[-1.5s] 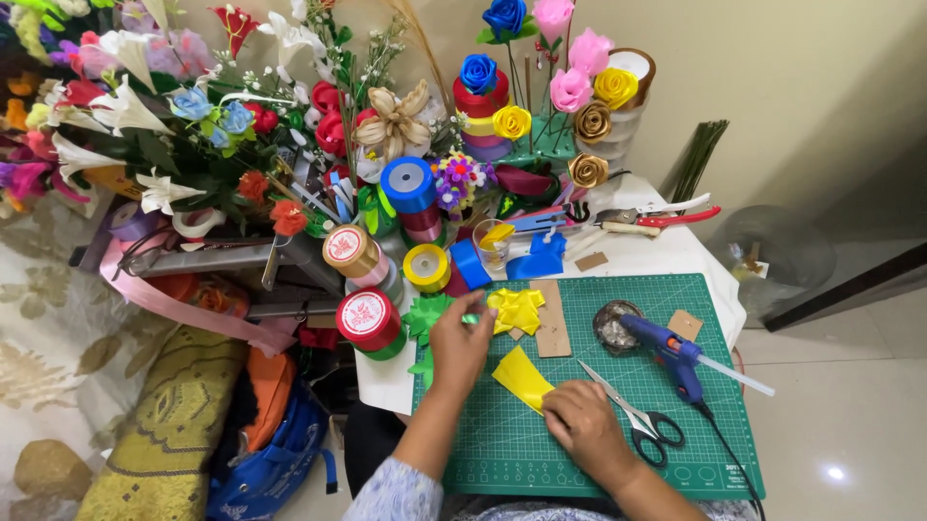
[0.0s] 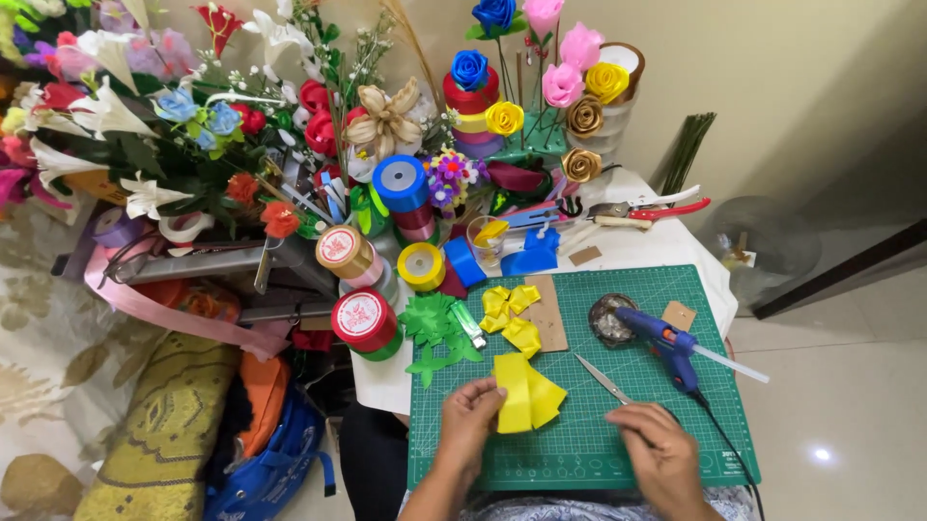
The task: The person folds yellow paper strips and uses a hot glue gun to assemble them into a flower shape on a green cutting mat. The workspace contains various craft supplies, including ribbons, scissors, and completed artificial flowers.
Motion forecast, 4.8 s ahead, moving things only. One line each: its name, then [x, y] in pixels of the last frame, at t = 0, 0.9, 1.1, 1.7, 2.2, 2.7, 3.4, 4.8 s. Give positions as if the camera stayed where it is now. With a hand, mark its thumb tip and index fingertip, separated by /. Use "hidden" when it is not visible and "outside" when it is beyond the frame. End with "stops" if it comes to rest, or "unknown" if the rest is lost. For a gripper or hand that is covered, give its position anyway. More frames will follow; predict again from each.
yellow ribbon strip: [511, 392] [469, 454] [444, 467] [494, 417] [513, 354] [373, 356] [486, 432] [506, 387]
folded yellow ribbon petal: [521, 336] [516, 349] [511, 355] [434, 476] [505, 427] [521, 431] [520, 439] [519, 290]
left hand: [503, 391]/[500, 383] [465, 445]/[472, 438] [440, 460]/[452, 436] [492, 409]/[505, 399] [502, 351]/[509, 341] [384, 354]/[385, 342] [479, 427]/[466, 439] [509, 386]/[507, 392]
right hand: [628, 432]/[608, 416] [525, 398]/[507, 383] [531, 415]/[510, 396] [524, 410]/[511, 375] [511, 437]/[504, 425] [552, 425]/[559, 403] [517, 463]/[529, 411] [518, 294]/[514, 269]

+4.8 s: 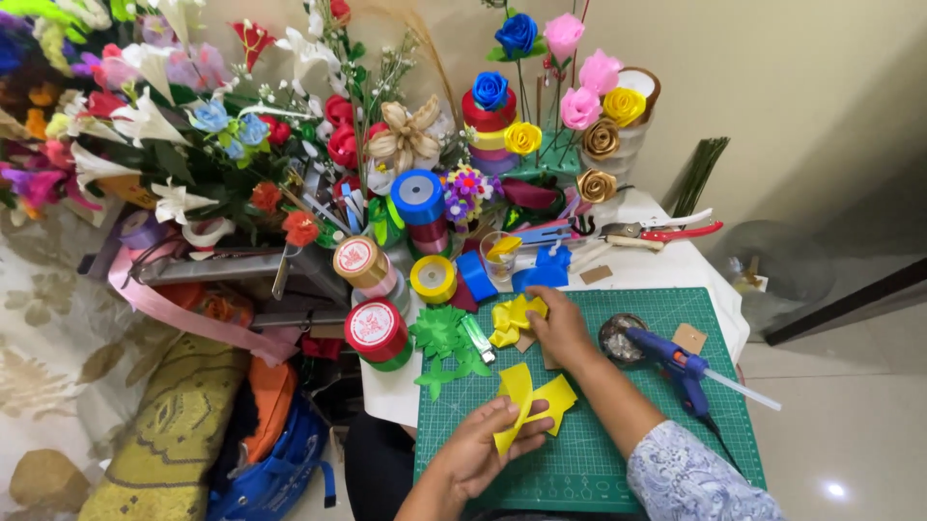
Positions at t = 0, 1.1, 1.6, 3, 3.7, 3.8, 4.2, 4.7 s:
blue hot glue gun: [674, 359] [674, 359] [674, 359] [681, 419] [640, 423] stops
yellow ribbon strip: [514, 405] [418, 444] [416, 452] [536, 404] [546, 414] [545, 414] [545, 415] [537, 405]
left hand: [517, 404]/[515, 410] [413, 447]/[416, 459] [414, 454]/[418, 465] [536, 404]/[535, 373] [543, 413]/[542, 381] [543, 413]/[542, 379] [545, 414]/[544, 380] [537, 404]/[533, 371]
right hand: [529, 312]/[526, 287] [763, 469]/[764, 455] [757, 471]/[755, 458] [674, 444]/[672, 422] [633, 448]/[643, 429] [634, 448]/[642, 429] [634, 448]/[645, 427] [640, 446]/[650, 428]

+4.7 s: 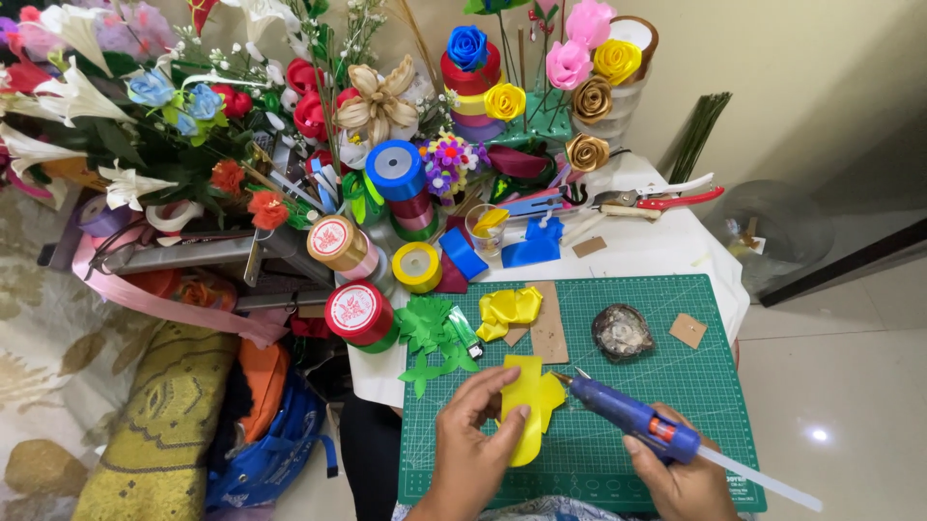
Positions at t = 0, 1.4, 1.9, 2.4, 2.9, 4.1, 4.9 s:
blue hot glue gun: [637, 420] [615, 436] [613, 434] [611, 434] [669, 349] [664, 355] [664, 355]
yellow ribbon strip: [521, 408] [500, 372] [501, 370] [498, 369] [513, 380] [577, 454] [547, 394]
left hand: [522, 407]/[518, 371] [513, 399]/[480, 343] [514, 399]/[480, 343] [513, 397]/[477, 341] [528, 413]/[495, 351] [558, 478]/[587, 422] [541, 393]/[550, 395]
right hand: [631, 439]/[642, 418] [615, 453]/[619, 430] [614, 451]/[622, 425] [613, 451]/[622, 426] [664, 364]/[664, 352] [585, 413]/[588, 411] [585, 431]/[586, 421]

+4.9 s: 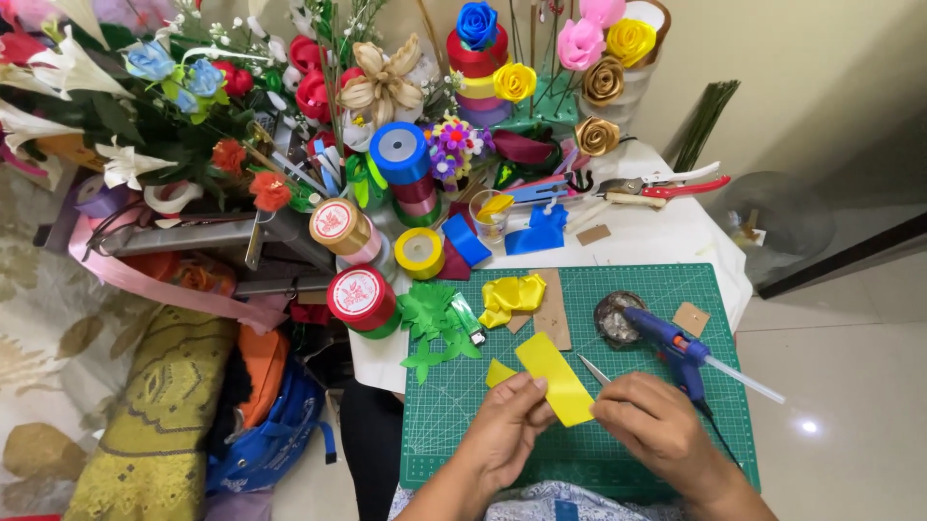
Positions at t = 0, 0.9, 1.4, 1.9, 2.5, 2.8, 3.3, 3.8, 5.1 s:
yellow ribbon strip: [555, 379] [545, 380] [542, 375] [533, 375] [528, 378] [527, 377] [549, 401] [537, 398] [538, 403]
left hand: [547, 379]/[557, 380] [541, 380]/[550, 384] [568, 393]/[553, 367] [552, 390]/[534, 357] [553, 392]/[530, 368] [551, 389]/[526, 361] [559, 424]/[541, 360] [538, 390]/[528, 350] [543, 390]/[525, 350]
right hand: [594, 416]/[595, 406] [573, 394]/[580, 400] [568, 391]/[580, 387] [557, 403]/[567, 415] [553, 405]/[560, 418] [552, 406]/[560, 417] [569, 380]/[562, 366] [574, 401]/[559, 381] [565, 425]/[548, 399]

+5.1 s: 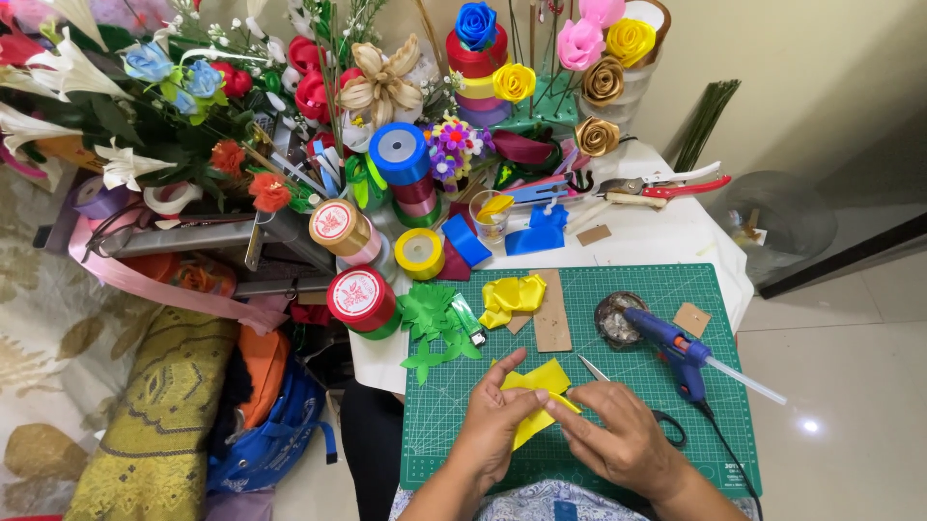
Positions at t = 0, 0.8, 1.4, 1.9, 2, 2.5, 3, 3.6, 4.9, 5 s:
blue hot glue gun: [674, 343] [674, 343] [674, 343] [674, 343] [674, 343] [674, 343] [678, 343] [626, 418] stops
yellow ribbon strip: [539, 405] [548, 398] [543, 394] [556, 386] [556, 385] [525, 363] [524, 359] [531, 359] stops
left hand: [544, 392]/[525, 351] [553, 399]/[517, 346] [546, 389]/[506, 343] [550, 401]/[508, 351] [549, 401]/[508, 351] [523, 376]/[485, 337] [523, 374]/[481, 331] [533, 373]/[482, 326] stops
right hand: [567, 427]/[549, 401] [553, 405]/[548, 406] [555, 397]/[558, 408] [574, 387]/[572, 395] [589, 392]/[581, 383] [762, 425]/[743, 449] [668, 361]/[676, 355] [620, 440]/[623, 414] [617, 434]/[620, 415] [621, 430]/[626, 412]

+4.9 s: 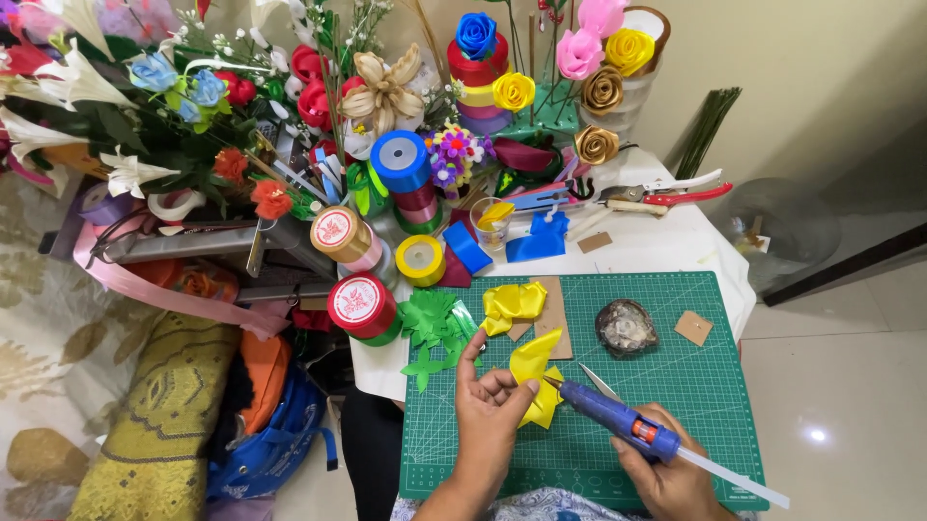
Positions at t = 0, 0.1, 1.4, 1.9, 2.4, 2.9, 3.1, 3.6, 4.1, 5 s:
blue hot glue gun: [620, 420] [623, 419] [634, 409] [670, 345] stops
yellow ribbon strip: [533, 362] [533, 361] [540, 369] [526, 365] [526, 364] [542, 372] stops
left hand: [532, 382]/[482, 332] [531, 381]/[482, 332] [535, 388]/[486, 337] [527, 384]/[489, 343] [530, 382]/[498, 346] [544, 392]/[516, 356] [544, 391]/[517, 354] [546, 389]/[510, 344] [552, 390]/[514, 344] [550, 392]/[505, 343]
right hand: [616, 441]/[619, 422] [620, 438]/[625, 419] [627, 429]/[635, 411] [664, 362]/[670, 351] [706, 416]/[737, 431] [557, 416]/[558, 401] [558, 412]/[555, 398] [562, 392]/[562, 395] stops

